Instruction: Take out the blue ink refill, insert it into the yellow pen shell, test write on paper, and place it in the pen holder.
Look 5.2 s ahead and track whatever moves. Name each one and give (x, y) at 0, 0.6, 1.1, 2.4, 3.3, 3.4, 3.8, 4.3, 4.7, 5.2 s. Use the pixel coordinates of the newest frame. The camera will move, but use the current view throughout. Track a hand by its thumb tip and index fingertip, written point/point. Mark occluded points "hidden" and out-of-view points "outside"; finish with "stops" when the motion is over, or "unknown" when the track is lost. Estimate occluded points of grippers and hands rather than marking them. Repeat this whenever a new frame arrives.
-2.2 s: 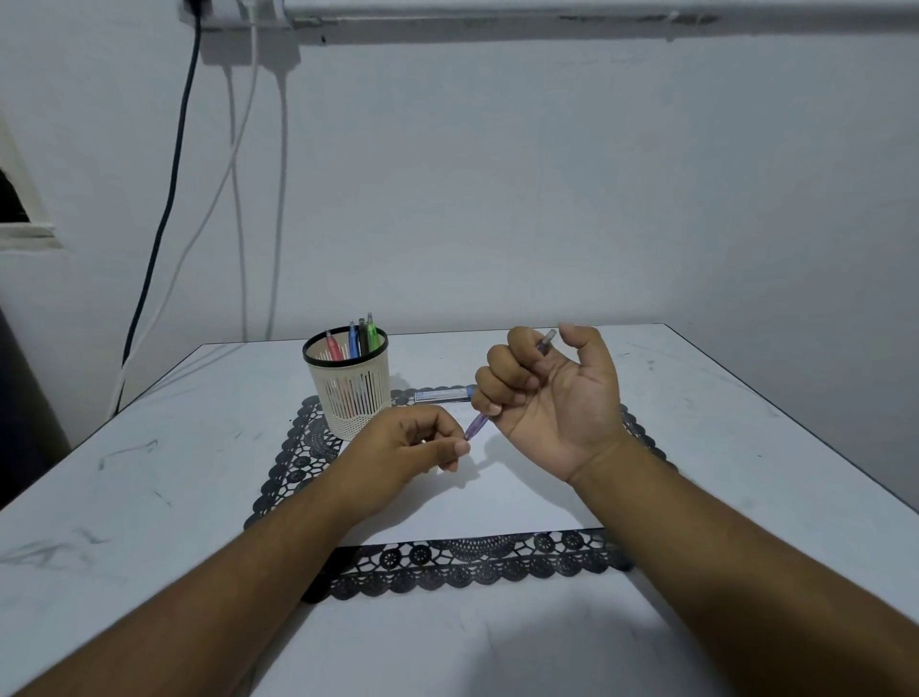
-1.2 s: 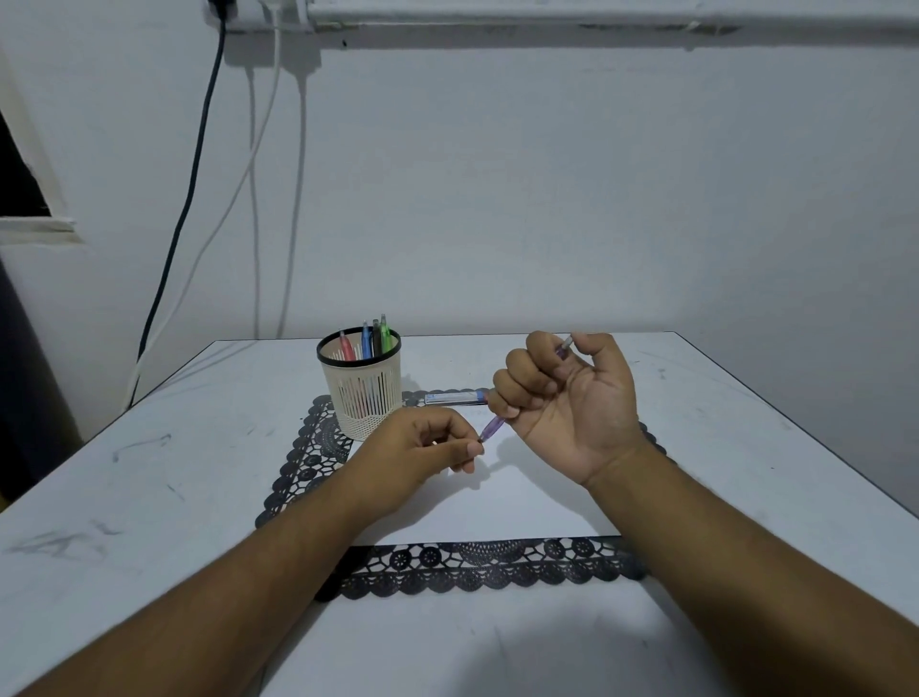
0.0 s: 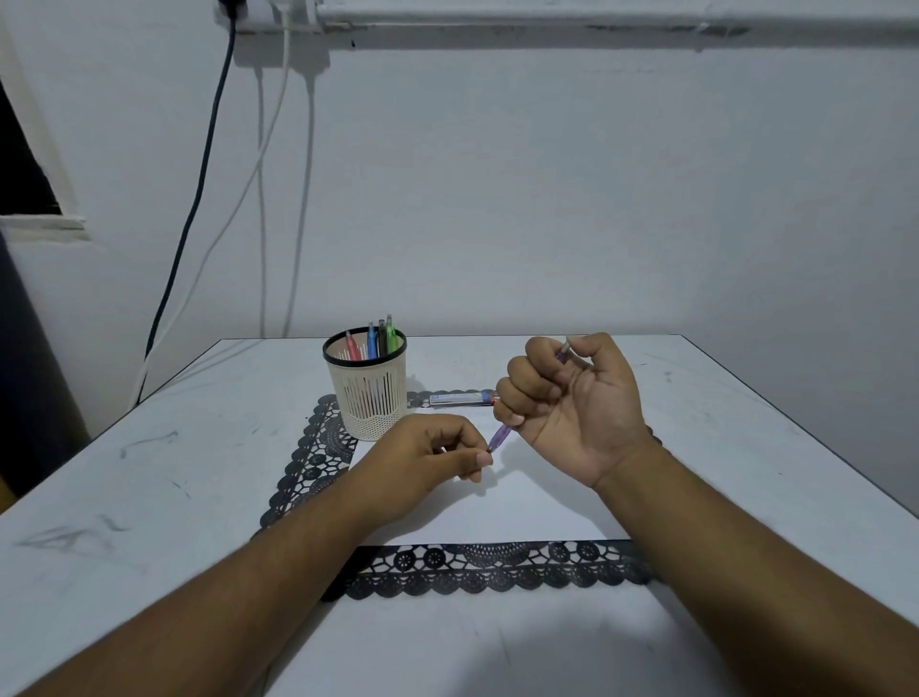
purple mechanical pencil: (528, 398) (536, 387) (567, 360) (585, 382) (585, 382) (587, 381) (591, 379) stops
left hand: (484, 457)/(481, 465) (477, 448)/(481, 450) (457, 421)/(464, 421) (479, 483)/(461, 431) (468, 484)/(461, 430) (467, 484)/(461, 430) (467, 483)/(461, 430) (468, 484)/(461, 430) (472, 484)/(463, 430) (476, 485)/(463, 431)
right hand: (561, 343)/(568, 379) (577, 331)/(571, 373) (544, 358)/(534, 369) (553, 410)/(556, 409) (557, 409)/(561, 407) (559, 407)/(565, 406) (564, 405)/(572, 405) stops

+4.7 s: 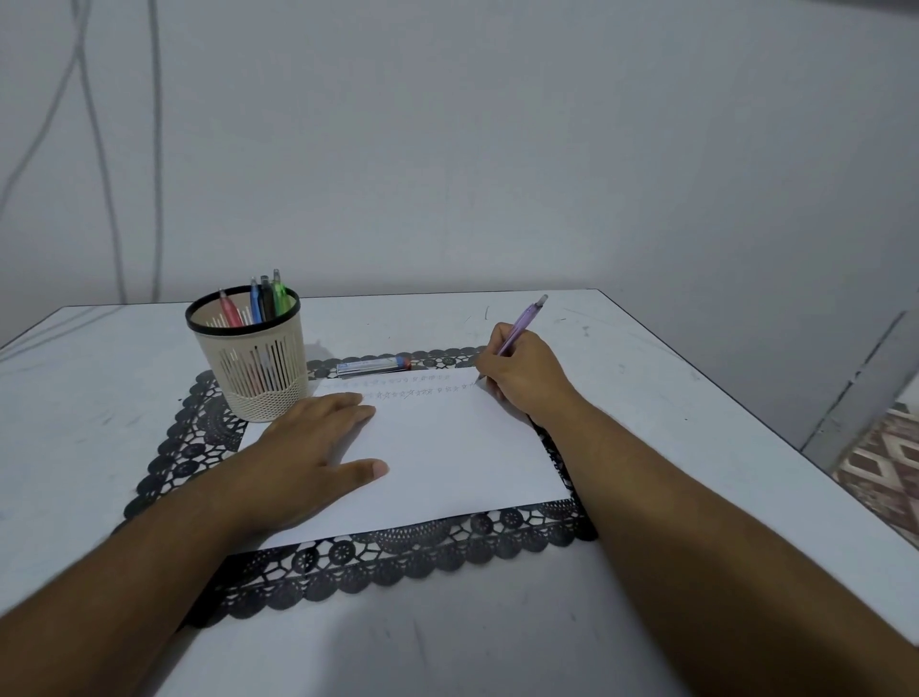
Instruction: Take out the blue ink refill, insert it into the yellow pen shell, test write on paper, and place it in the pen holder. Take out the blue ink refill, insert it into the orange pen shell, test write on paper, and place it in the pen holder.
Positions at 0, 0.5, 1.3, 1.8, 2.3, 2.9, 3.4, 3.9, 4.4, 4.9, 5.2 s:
purple mechanical pencil: (513, 336) (516, 336) (515, 334) (552, 318) (401, 260) (248, 289) (252, 308) stops
yellow mechanical pencil: hidden hidden hidden hidden hidden hidden hidden (554, 395) (531, 388) (511, 380) (497, 386)
left hand: (385, 462)/(375, 400) (389, 463)/(375, 402) (382, 461)/(374, 399) (388, 453)/(379, 396) (225, 321)/(108, 257) (276, 391)/(217, 304) (272, 349)/(136, 270) (383, 421)/(338, 443) (362, 426)/(328, 453) (364, 431)/(332, 455) (363, 434)/(333, 456)
right hand: (484, 368)/(494, 368) (487, 364)/(495, 366) (483, 365)/(497, 367) (525, 325)/(513, 329) (390, 256)/(378, 263) (246, 261)/(232, 230) (320, 283)/(305, 287) (411, 411)/(431, 423) (448, 374)/(454, 383) (514, 374)/(526, 378) (506, 382)/(516, 387)

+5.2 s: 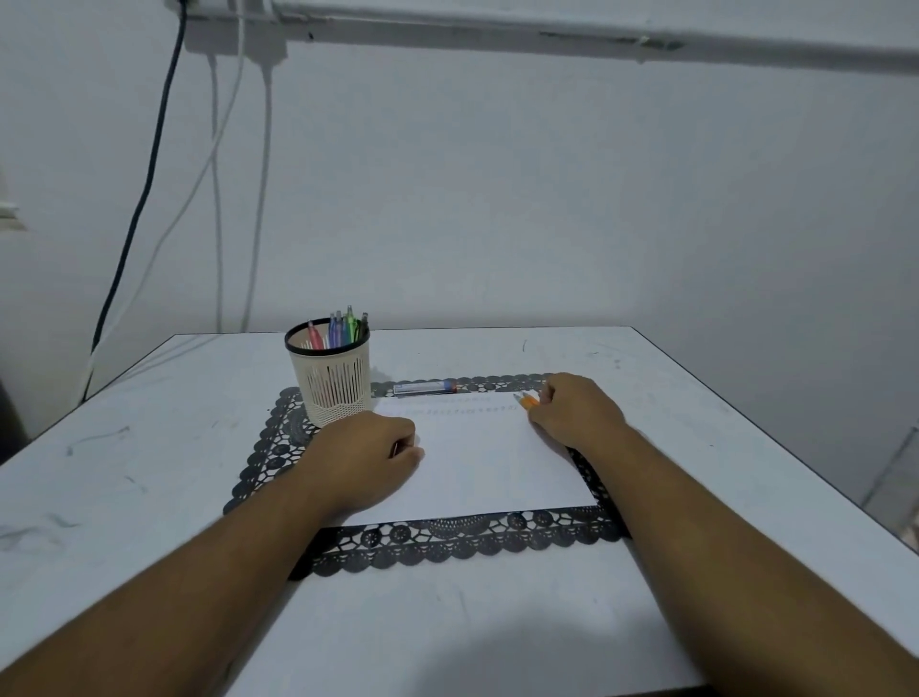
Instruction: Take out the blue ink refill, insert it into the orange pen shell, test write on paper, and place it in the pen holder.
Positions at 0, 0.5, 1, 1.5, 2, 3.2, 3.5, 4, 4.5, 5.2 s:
yellow mechanical pencil: (531, 407) (480, 388) (429, 411) (391, 415) (392, 420) (397, 428) (398, 428) (393, 427) (425, 462) (430, 459)
small clear pencil end cap: hidden hidden hidden (436, 400) (441, 407) (451, 446) (451, 446) (460, 473) (461, 443) (461, 444)
left hand: (417, 441)/(392, 458) (422, 429)/(416, 423) (409, 417)/(404, 412) (400, 417)/(409, 419) (406, 419)/(414, 421) (404, 424)/(424, 421) (405, 424)/(421, 422) (398, 421)/(414, 420) (432, 463)/(440, 458) (425, 461)/(428, 458)
right hand: (540, 405)/(549, 409) (479, 385)/(488, 402) (459, 412)/(455, 410) (458, 417)/(448, 414) (452, 408)/(449, 410) (455, 421)/(452, 425) (458, 414)/(455, 425) (465, 460)/(465, 467) (462, 437)/(465, 440) (477, 441)/(466, 436)

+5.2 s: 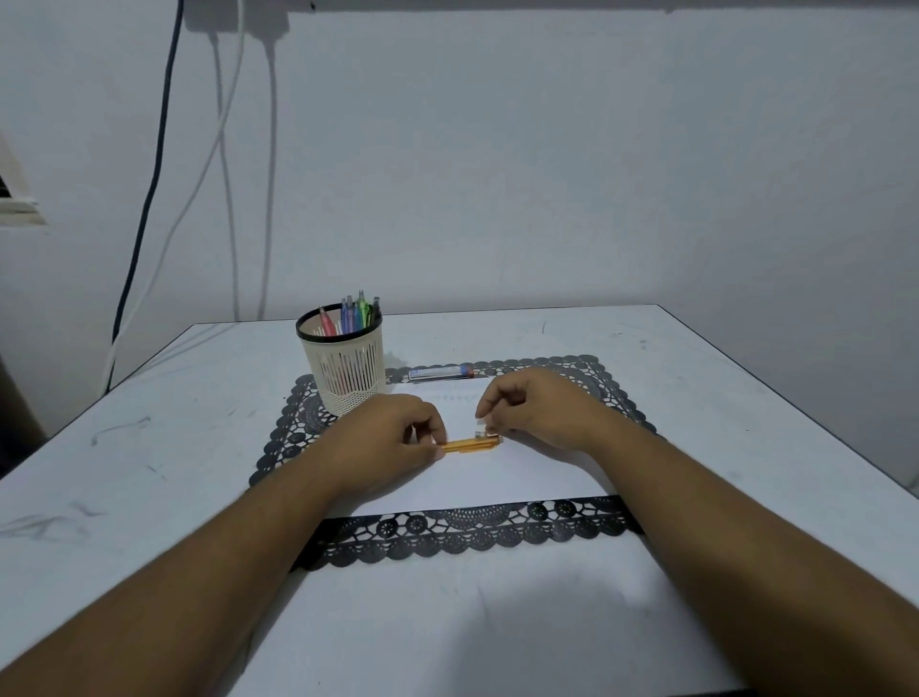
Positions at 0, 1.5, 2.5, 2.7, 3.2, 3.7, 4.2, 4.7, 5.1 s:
clear lead refill case with blue cap: (438, 372) (449, 377) (432, 366) (429, 365) (428, 356) (429, 356) (430, 361) (428, 363) (438, 366)
left hand: (442, 449)/(444, 446) (429, 396)/(435, 368) (422, 377)/(422, 355) (424, 373)/(429, 350) (424, 367)/(430, 345) (428, 364)/(428, 341) (418, 383)/(417, 361) (424, 387)/(421, 367) (433, 390)/(428, 371)
right hand: (496, 428)/(484, 423) (463, 383)/(457, 370) (461, 368)/(454, 369) (455, 371)/(447, 371) (452, 372)/(442, 371) (458, 365)/(450, 366) (468, 338)/(472, 350) (463, 344)/(467, 345) (481, 342)/(487, 341)

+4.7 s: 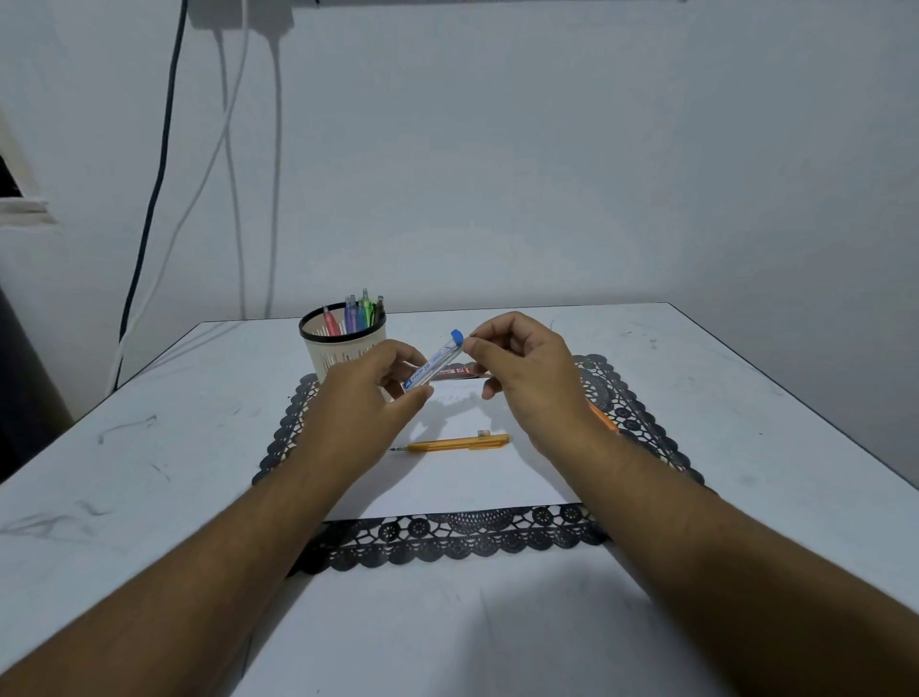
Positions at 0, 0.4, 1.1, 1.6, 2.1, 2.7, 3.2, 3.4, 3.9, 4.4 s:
yellow mechanical pencil: (451, 444) (451, 444) (451, 444) (451, 444) (451, 444) (451, 444) (451, 444) (451, 444) (452, 448) (441, 397)
clear lead refill case with blue cap: (432, 364) (442, 366) (444, 367) (443, 367) (438, 370) (441, 370) (434, 375) (430, 399) (442, 407) (442, 407)
left hand: (428, 388)/(425, 367) (437, 391)/(432, 372) (444, 392)/(434, 374) (445, 392)/(434, 374) (438, 393)/(429, 374) (439, 395)/(434, 378) (425, 393)/(423, 377) (414, 403)/(420, 383) (450, 438)/(455, 439) (432, 406)/(438, 407)
right hand: (467, 344)/(472, 346) (486, 342)/(492, 341) (486, 330)/(485, 332) (485, 332)/(492, 334) (497, 324)/(505, 323) (481, 347)/(458, 336) (493, 351)/(477, 326) (502, 353)/(494, 343) (510, 355)/(501, 352) (505, 340)/(499, 340)

